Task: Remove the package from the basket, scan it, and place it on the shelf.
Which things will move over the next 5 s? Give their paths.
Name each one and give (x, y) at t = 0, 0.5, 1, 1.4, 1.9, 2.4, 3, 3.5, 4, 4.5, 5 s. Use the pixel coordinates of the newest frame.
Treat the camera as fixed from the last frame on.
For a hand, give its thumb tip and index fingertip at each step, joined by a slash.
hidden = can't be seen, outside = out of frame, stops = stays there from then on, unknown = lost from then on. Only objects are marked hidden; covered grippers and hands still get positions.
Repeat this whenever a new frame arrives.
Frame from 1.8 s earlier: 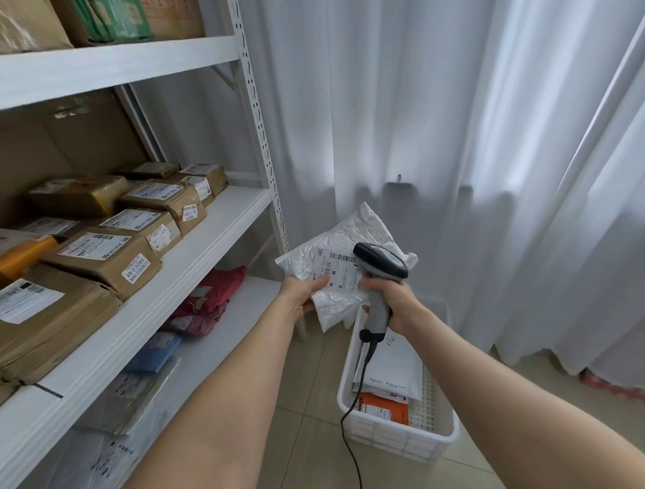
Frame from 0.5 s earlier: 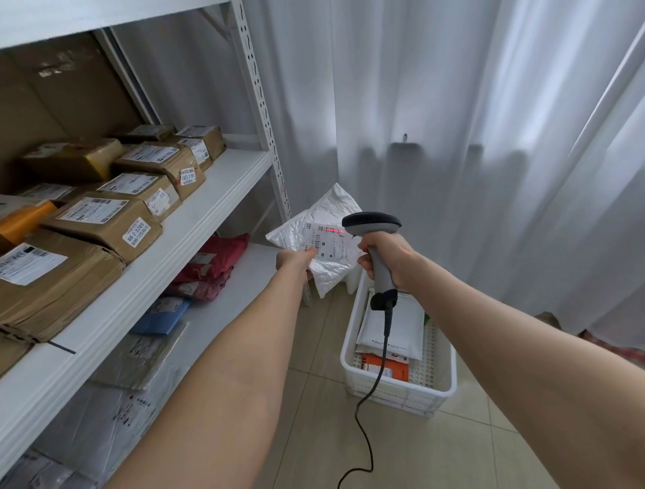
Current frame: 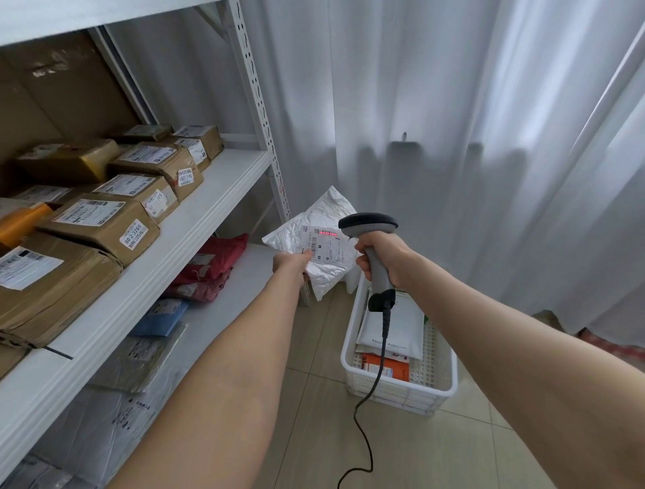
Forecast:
gray and black barcode scanner: (373, 244) (368, 245) (363, 246) (359, 245) (310, 287) (269, 312) (194, 424) outside outside outside (199, 452)
small crinkled white plastic mailer: (319, 240) (315, 241) (307, 241) (303, 275) (257, 310) (203, 346) outside outside outside outside outside
left hand: (313, 255)/(301, 256) (310, 255)/(300, 257) (308, 256)/(298, 255) (297, 253)/(290, 253) (271, 287)/(264, 284) (229, 356)/(227, 358) outside outside outside outside (159, 457)/(158, 445)
right hand: (358, 250)/(362, 250) (352, 251)/(353, 248) (349, 253)/(348, 248) (343, 250)/(347, 246) (295, 296)/(301, 291) (253, 321)/(257, 318) (178, 445)/(188, 435) outside outside outside (180, 461)/(183, 460)

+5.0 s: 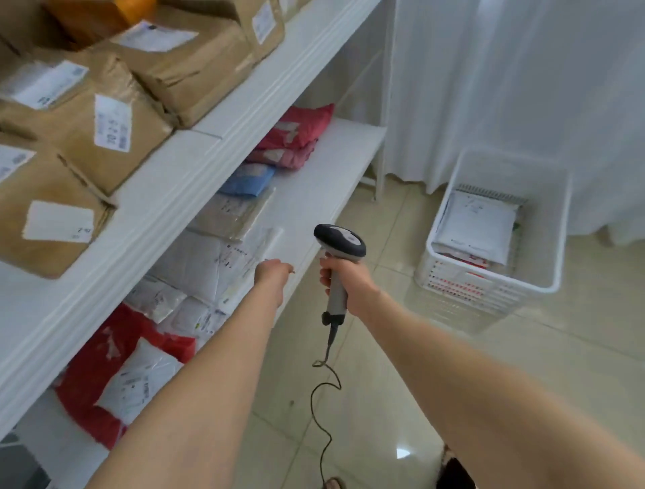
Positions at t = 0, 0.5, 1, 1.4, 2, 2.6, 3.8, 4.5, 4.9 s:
gray and black barcode scanner: (339, 262) (548, 189) (601, 195) (570, 211) (523, 233) (513, 237) (618, 137) outside outside
large white padded envelope: (478, 227) (478, 227) (478, 227) (478, 227) (478, 227) (481, 223) (540, 116) (596, 79) (564, 83)
left hand: (289, 270)/(283, 263) (471, 183)/(471, 174) (505, 174)/(508, 172) (500, 202)/(481, 199) (468, 228)/(449, 224) (464, 220)/(448, 228) (516, 115)/(506, 117) (559, 77)/(545, 80) (532, 58)/(508, 63)
right hand: (320, 268)/(324, 265) (526, 175)/(529, 181) (580, 187)/(585, 189) (555, 206)/(557, 208) (515, 227)/(515, 231) (505, 231)/(505, 235) (601, 128)/(605, 131) outside outside

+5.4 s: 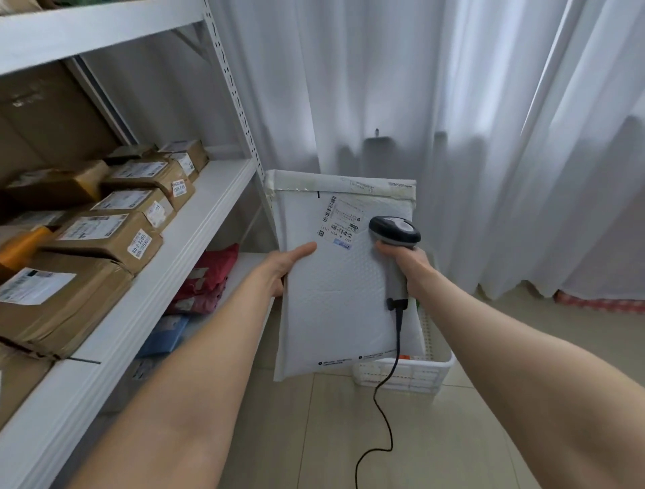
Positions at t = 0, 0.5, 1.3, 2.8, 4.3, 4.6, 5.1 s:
gray and black barcode scanner: (395, 252) (377, 257) (367, 260) (343, 257) (326, 350) (288, 383) (208, 433)
large white padded envelope: (340, 274) (328, 269) (322, 279) (308, 282) (266, 400) (224, 443) (142, 475)
left hand: (318, 253)/(314, 258) (314, 257)/(305, 260) (305, 264)/(300, 267) (285, 265)/(280, 270) (252, 414)/(247, 416) (218, 458)/(214, 462) outside
right hand: (374, 246)/(383, 245) (359, 254)/(361, 259) (350, 260)/(355, 264) (327, 260)/(328, 262) (321, 367)/(321, 358) (279, 406)/(283, 397) (191, 451)/(199, 444)

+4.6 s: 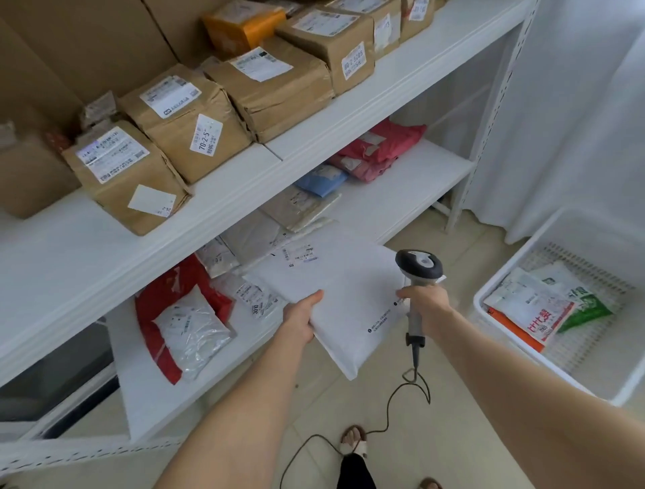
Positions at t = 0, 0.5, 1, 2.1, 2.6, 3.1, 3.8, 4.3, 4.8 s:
gray and black barcode scanner: (418, 285) (326, 274) (304, 281) (486, 278) outside outside (598, 323) (578, 323) (604, 311)
large white padded envelope: (333, 290) (264, 267) (252, 273) (285, 254) stops
white mailer with red print: (530, 305) (530, 305) (530, 305) (530, 305) (530, 305) (530, 305) (530, 305) (542, 298) (557, 286)
left hand: (329, 297)/(323, 297) (262, 273)/(258, 272) (247, 283)/(232, 284) (447, 251)/(427, 237) (612, 271)/(588, 253) (622, 269)/(600, 260) (546, 311)/(526, 312) (532, 307)/(522, 310) (546, 292)/(543, 287)
right hand: (397, 298)/(407, 294) (309, 277)/(316, 277) (290, 283)/(297, 282) (476, 256)/(469, 273) outside/(644, 312) outside (593, 307)/(582, 315) (573, 311)/(564, 316) (598, 296)/(586, 301)

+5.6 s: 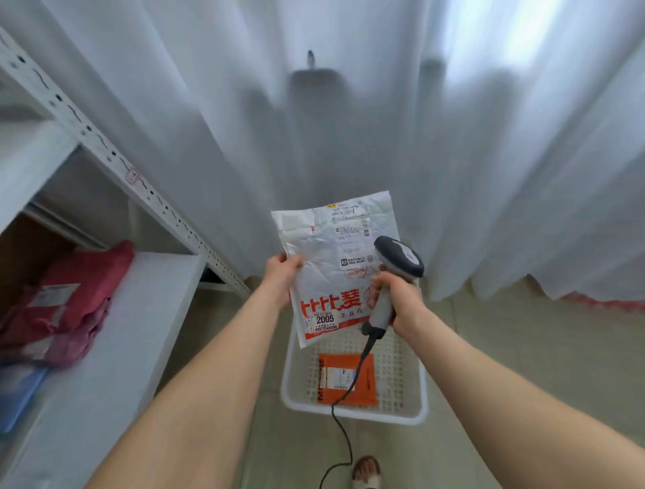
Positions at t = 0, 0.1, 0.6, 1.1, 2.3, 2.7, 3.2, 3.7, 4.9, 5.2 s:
gray and black barcode scanner: (392, 277) (403, 274) (452, 365) (390, 456) (326, 476) (316, 487) outside outside outside outside
white mailer with red print: (338, 267) (335, 268) (310, 337) (237, 397) (167, 387) (172, 390) (190, 462) (186, 416) (184, 381) (167, 384)
left hand: (302, 262)/(303, 257) (292, 257)/(295, 252) (218, 334)/(226, 322) (60, 391)/(98, 373) (73, 426)/(73, 396) (98, 436)/(97, 416) (53, 417)/outside (118, 415)/(118, 385) (93, 434)/(108, 411) (74, 436)/(92, 415)
right hand: (370, 283)/(374, 278) (379, 280)/(384, 274) (405, 368)/(413, 348) (327, 465)/(343, 426) (260, 472)/(274, 463) (245, 475)/(267, 452) (224, 486)/(255, 462) outside outside outside

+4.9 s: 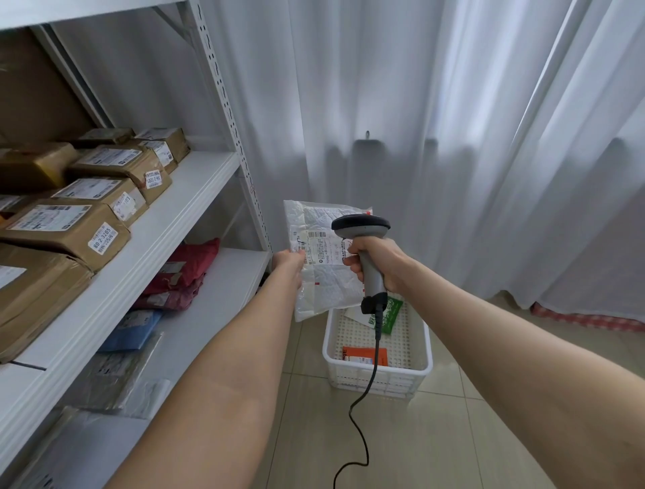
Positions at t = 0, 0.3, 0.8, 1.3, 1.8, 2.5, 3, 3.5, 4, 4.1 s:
gray and black barcode scanner: (365, 248) (352, 249) (355, 259) (325, 263) (304, 268) (265, 306) (205, 323) (193, 348) stops
white mailer with red print: (324, 258) (312, 260) (287, 266) (261, 275) (264, 276) (208, 332) (156, 352) (154, 374) stops
left hand: (305, 257)/(304, 255) (295, 259)/(295, 258) (250, 262)/(253, 261) (219, 263)/(221, 266) (213, 286)/(198, 306) (215, 364)/(208, 358) (157, 383)/(160, 376) (152, 409)/(137, 416) (163, 393)/(157, 383) (162, 389)/(152, 381)
right hand: (351, 253)/(351, 252) (339, 256)/(338, 254) (337, 266)/(341, 262) (306, 272)/(306, 268) (289, 273)/(290, 269) (251, 316)/(254, 310) (193, 336)/(199, 330) (184, 361)/(188, 356) stops

